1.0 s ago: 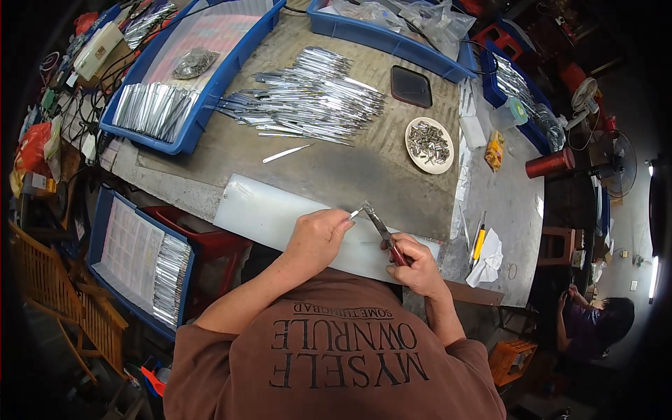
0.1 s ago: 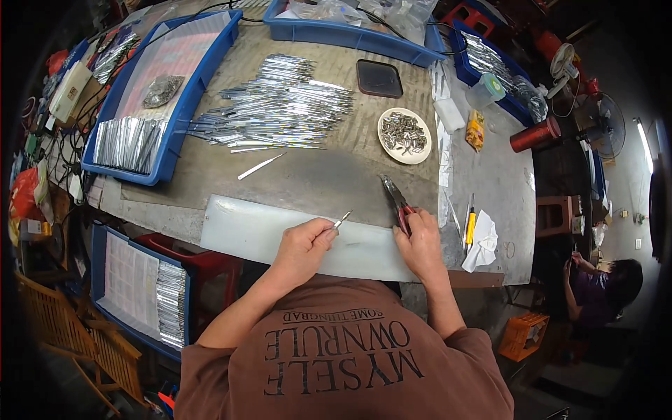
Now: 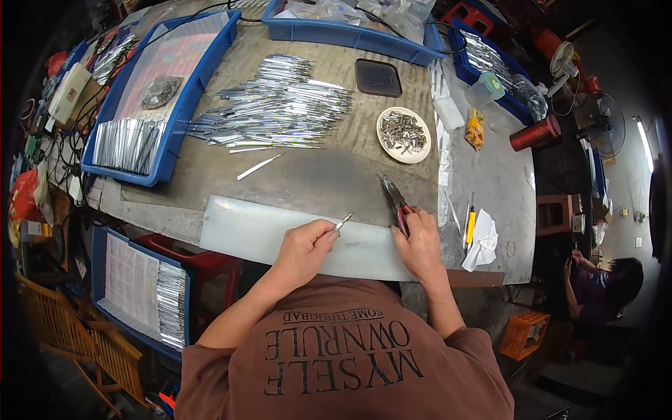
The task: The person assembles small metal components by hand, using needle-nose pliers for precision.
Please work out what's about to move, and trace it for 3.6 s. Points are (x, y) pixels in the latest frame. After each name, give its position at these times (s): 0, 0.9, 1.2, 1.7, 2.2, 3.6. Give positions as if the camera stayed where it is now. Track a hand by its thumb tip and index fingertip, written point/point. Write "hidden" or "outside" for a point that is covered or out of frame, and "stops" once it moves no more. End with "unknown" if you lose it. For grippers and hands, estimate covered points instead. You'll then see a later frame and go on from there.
slim silver metal tool: (339, 225) (343, 231) (344, 234) (355, 250) (353, 250) (269, 256)
left hand: (334, 233)/(336, 233) (338, 239)/(338, 239) (341, 241)/(340, 241) (350, 256)/(352, 255) (349, 255)/(348, 251) (264, 264)/(271, 263)
right hand: (399, 230)/(408, 218) (396, 232)/(407, 220) (398, 226)/(406, 213) (369, 244)/(371, 237) (367, 244)/(371, 241) (420, 226)/(419, 226)

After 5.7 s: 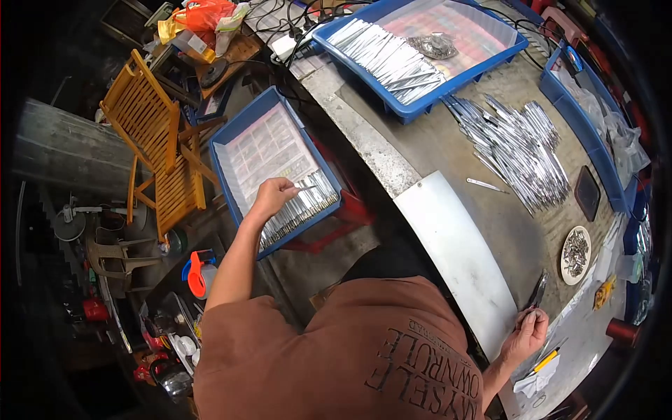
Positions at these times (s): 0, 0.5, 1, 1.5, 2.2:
slim silver metal tool: (300, 189) (318, 190) hidden hidden hidden
left hand: (296, 191)/(293, 190) (320, 189)/(314, 188) (313, 173)/(310, 168) (386, 176)/(386, 166) (475, 183)/(480, 174)
right hand: (532, 313)/(530, 314) (532, 312)/(528, 315) (532, 311)/(527, 315) (522, 316)/(521, 317) (519, 323)/(518, 322)

